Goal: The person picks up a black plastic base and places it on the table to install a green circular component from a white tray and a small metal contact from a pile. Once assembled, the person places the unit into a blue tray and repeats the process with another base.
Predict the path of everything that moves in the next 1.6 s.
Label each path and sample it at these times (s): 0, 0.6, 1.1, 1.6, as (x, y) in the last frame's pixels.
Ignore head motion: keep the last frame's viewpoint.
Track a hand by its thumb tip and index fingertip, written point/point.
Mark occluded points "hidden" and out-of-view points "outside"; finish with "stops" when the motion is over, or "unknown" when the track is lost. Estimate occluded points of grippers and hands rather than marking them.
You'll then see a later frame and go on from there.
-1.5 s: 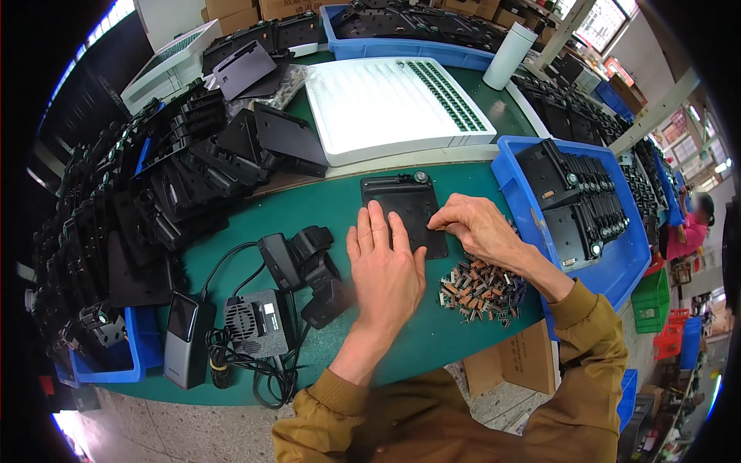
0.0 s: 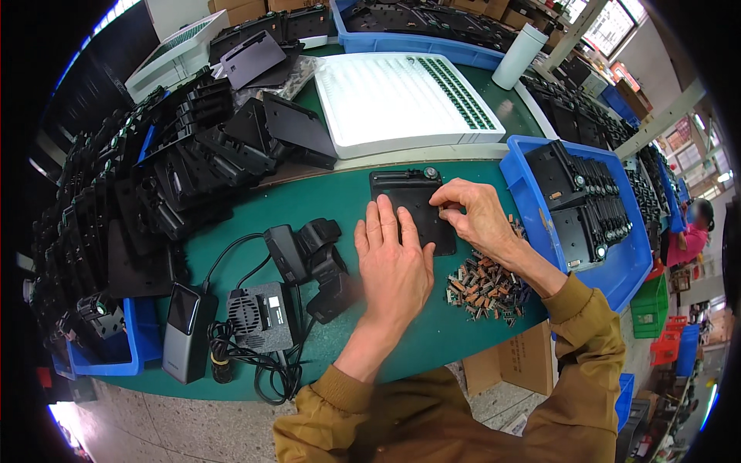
black plastic base: (413, 212) (413, 212) (411, 212) (472, 199)
right hand: (449, 212)/(437, 199) (451, 211)/(444, 202) (436, 190)/(426, 165) (500, 172)/(494, 152)

